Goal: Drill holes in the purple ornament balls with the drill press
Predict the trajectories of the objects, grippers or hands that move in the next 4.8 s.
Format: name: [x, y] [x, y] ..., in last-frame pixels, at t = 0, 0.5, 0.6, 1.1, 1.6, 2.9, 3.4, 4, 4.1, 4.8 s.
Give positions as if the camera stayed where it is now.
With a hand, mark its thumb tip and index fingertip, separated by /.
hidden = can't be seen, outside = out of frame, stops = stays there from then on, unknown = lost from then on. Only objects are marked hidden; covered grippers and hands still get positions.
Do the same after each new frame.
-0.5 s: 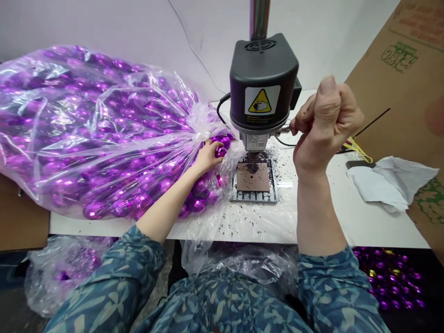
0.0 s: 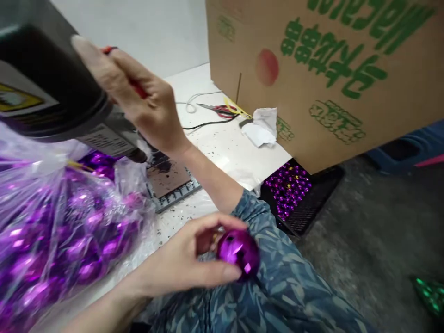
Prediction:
drill press feed lever: [129, 80] [121, 74] [140, 89] [115, 97] [111, 95] [115, 99] [108, 100] [105, 100] [106, 101] [131, 116]
purple ornament ball: hidden hidden hidden hidden [105, 172] [162, 169] [161, 170] [166, 168] stops
left hand: [251, 274]/[253, 231] [167, 192]/[166, 206] [103, 190]/[99, 201] [131, 192]/[132, 192] [92, 171]/[96, 161] [170, 169]/[157, 161] [164, 169]/[156, 165] [175, 171]/[164, 160] stops
right hand: [89, 70]/[61, 40] [88, 65]/[28, 40] [80, 39]/[66, 62] [61, 25]/[135, 93] [52, 23]/[136, 95] [60, 31]/[139, 96] [44, 30]/[136, 96] [50, 27]/[137, 91] [50, 25]/[134, 91] [131, 110]/[179, 137]

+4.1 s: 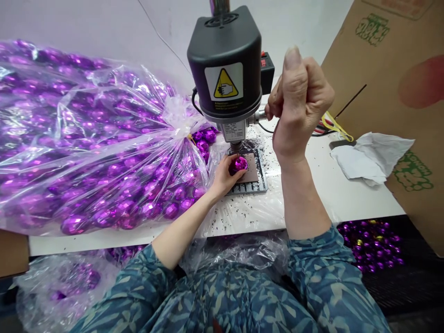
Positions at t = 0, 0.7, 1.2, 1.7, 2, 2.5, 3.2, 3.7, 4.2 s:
drill press feed lever: [273, 106] [263, 119] [263, 123] [268, 104] [266, 103] [268, 100] [271, 102] [272, 103] [271, 109]
purple ornament ball: [240, 164] [241, 164] [241, 164] [241, 242] hidden hidden hidden hidden hidden
purple ornament ball: hidden hidden hidden hidden hidden [207, 148] [227, 168] [235, 162] [241, 164]
left hand: [245, 170]/[239, 157] [246, 170]/[239, 158] [246, 170]/[239, 158] [241, 253]/[244, 240] [237, 232]/[245, 229] [208, 154]/[211, 148] [232, 168]/[224, 159] [237, 164]/[231, 156] [246, 170]/[237, 158]
right hand: [317, 50]/[287, 100] [284, 117]/[287, 146] [281, 136]/[280, 155] [284, 52]/[281, 91] [290, 44]/[286, 91] [301, 42]/[291, 93] [301, 39]/[284, 94] [298, 47]/[288, 98] [304, 63]/[287, 111]

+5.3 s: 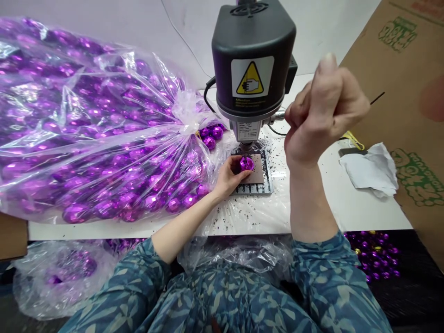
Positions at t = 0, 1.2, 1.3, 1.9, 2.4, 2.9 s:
drill press feed lever: [293, 111] [296, 104] [296, 103] [298, 107] [299, 108] [290, 120]
purple ornament ball: [210, 143] [213, 138] [216, 150] [239, 163] [248, 165] [247, 165]
left hand: [251, 171]/[243, 159] [214, 139]/[215, 128] [213, 144]/[215, 136] [243, 166]/[233, 155] [251, 174]/[242, 159] [252, 173]/[242, 159]
right hand: [344, 56]/[304, 119] [349, 40]/[310, 99] [350, 39]/[310, 100] [347, 45]/[312, 102] [387, 52]/[318, 103] [334, 91]/[300, 138]

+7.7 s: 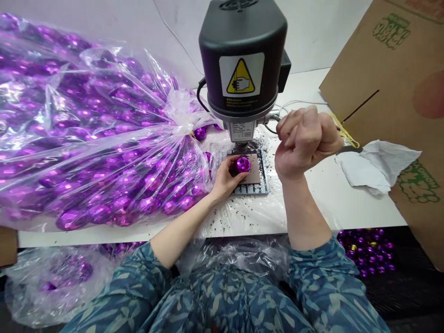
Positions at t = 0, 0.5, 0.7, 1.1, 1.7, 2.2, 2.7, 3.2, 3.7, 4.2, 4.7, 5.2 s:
drill press feed lever: [280, 120] [278, 124] [279, 122] [287, 108] [288, 103] [288, 103] [291, 105] [297, 105] [297, 104] [290, 113] [279, 123] [283, 118]
purple ornament ball: [243, 165] [243, 165] [243, 164] [247, 231] hidden hidden hidden hidden hidden hidden hidden hidden
purple ornament ball: hidden hidden hidden hidden hidden [219, 151] [232, 168] [236, 167] [240, 165] stops
left hand: [248, 173]/[239, 157] [248, 173]/[240, 157] [248, 172]/[239, 157] [247, 242]/[251, 223] [206, 156]/[214, 154] [213, 143]/[219, 137] [237, 175]/[229, 159] [240, 168]/[237, 159] [247, 170]/[240, 159] stops
right hand: [310, 110]/[298, 147] [294, 141]/[289, 161] [304, 118]/[293, 151] [333, 38]/[308, 94] [330, 34]/[302, 93] [338, 34]/[302, 97] [331, 42]/[301, 97] [355, 40]/[309, 104] [344, 33]/[309, 103] [328, 65]/[298, 118] [302, 128]/[294, 154] [310, 102]/[292, 142]

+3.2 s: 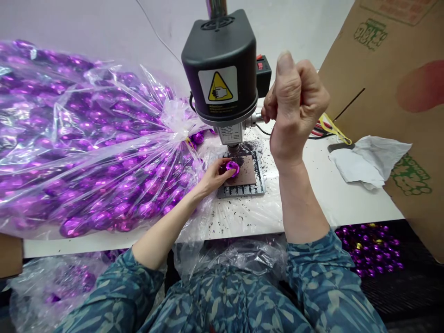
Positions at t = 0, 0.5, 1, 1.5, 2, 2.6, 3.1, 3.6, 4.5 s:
drill press feed lever: [271, 107] [271, 107] [268, 115] [262, 124] [263, 119] [265, 102] stops
purple ornament ball: hidden hidden hidden hidden hidden hidden [210, 145] [226, 170] [233, 162]
left hand: [235, 169]/[233, 161] [242, 171]/[236, 161] [244, 171]/[235, 160] [245, 171]/[235, 159] [244, 170]/[235, 159] [235, 242]/[235, 231] [212, 151]/[213, 144] [217, 163]/[225, 159] [237, 168]/[230, 155]
right hand: [299, 53]/[285, 106] [292, 48]/[285, 105] [288, 73]/[278, 118] [279, 127]/[280, 152] [281, 104]/[275, 141] [311, 0]/[284, 85] [307, 9]/[284, 88] [311, 34]/[285, 91] [303, 18]/[284, 91]

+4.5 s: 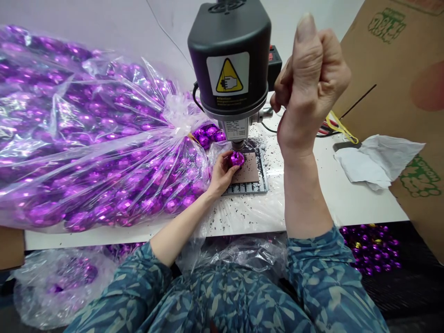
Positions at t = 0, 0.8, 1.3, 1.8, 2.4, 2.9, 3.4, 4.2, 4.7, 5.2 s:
drill press feed lever: [280, 96] [280, 98] [281, 98] [279, 101] [270, 118] [271, 120] [275, 106] [277, 100] [279, 100] [281, 103]
purple ornament ball: [237, 159] [237, 160] [239, 162] [241, 162] [241, 164] [241, 164] [236, 177] hidden hidden hidden
purple ornament ball: hidden hidden hidden [217, 135] [217, 135] [217, 135] [217, 135] [209, 140] [205, 142] [229, 165]
left hand: [240, 165]/[233, 152] [240, 167]/[232, 153] [242, 169]/[235, 155] [246, 171]/[236, 157] [246, 171]/[237, 158] [247, 170]/[237, 158] [244, 186]/[236, 174] unknown
right hand: outside/[298, 83] outside/[296, 83] [306, 19]/[298, 84] [331, 32]/[298, 92] [292, 113]/[287, 144] [286, 136]/[287, 155] [328, 25]/[295, 100] [318, 32]/[296, 101] [322, 31]/[296, 99] [320, 41]/[293, 101]

